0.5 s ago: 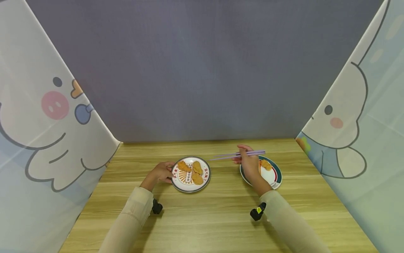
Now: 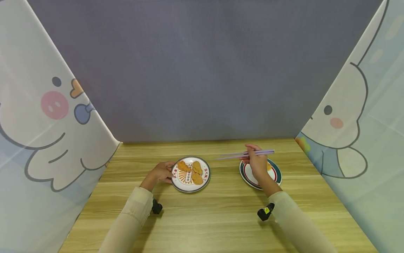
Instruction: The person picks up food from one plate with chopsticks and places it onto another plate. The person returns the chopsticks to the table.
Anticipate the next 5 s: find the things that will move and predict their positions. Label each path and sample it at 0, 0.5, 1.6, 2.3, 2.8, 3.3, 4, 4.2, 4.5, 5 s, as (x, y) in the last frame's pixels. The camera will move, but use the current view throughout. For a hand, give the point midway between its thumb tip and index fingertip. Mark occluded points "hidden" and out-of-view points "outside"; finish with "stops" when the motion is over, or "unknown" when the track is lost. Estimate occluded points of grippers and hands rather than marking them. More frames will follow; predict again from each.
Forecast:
purple chopsticks: (247, 155) (256, 154) (275, 157) (289, 160) (295, 163) (295, 165) (293, 165) stops
fried chicken piece: (269, 167) (269, 167) (269, 167) (269, 167) (269, 167) (269, 167) (265, 165) (265, 164) (264, 162) (262, 160)
right hand: (248, 147) (258, 147) (276, 150) (291, 152) (298, 156) stops

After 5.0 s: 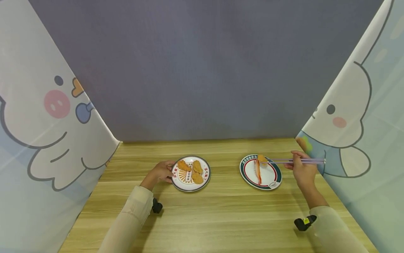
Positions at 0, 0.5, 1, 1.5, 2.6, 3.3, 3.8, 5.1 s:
purple chopsticks: (294, 162) (289, 160) (278, 160) (266, 160) (236, 160) (216, 165) (209, 168) (215, 165)
fried chicken piece: (263, 160) (257, 159) (248, 159) (237, 160) (208, 164) (191, 170) (184, 173) (182, 176)
right hand: (297, 155) (292, 154) (282, 153) (269, 153) (236, 153) (216, 158) (208, 161) (214, 158)

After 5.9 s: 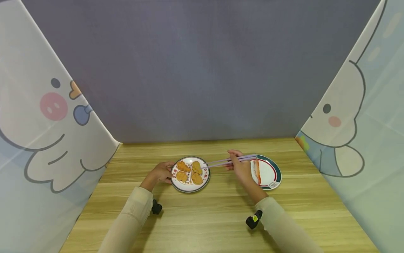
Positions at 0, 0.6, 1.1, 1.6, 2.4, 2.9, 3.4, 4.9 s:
purple chopsticks: (229, 162) (244, 158) (258, 158) (268, 159) (285, 163) (286, 166) (283, 167) (285, 164)
right hand: (229, 154) (246, 151) (261, 151) (271, 152) (288, 155) (290, 159) (287, 160) (290, 158)

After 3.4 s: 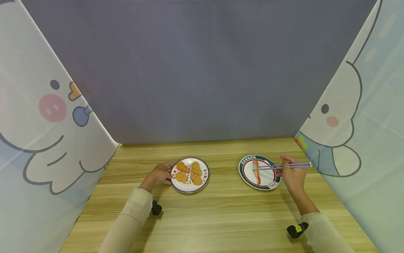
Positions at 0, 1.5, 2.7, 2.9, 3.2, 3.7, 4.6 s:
purple chopsticks: (282, 167) (284, 164) (288, 166) (287, 167) (285, 166) (286, 166) (270, 161)
red and white crab leg: (256, 171) (257, 171) (260, 172) (260, 172) (258, 172) (256, 169) (241, 164)
right hand: (286, 160) (289, 158) (292, 159) (290, 160) (289, 161) (291, 160) (273, 154)

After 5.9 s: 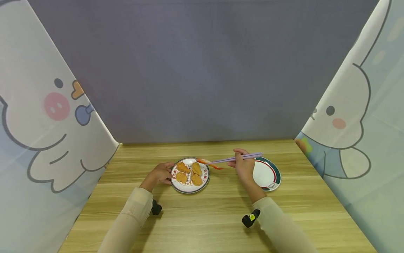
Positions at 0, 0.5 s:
purple chopsticks: (234, 159) (223, 161)
right hand: (236, 152) (226, 155)

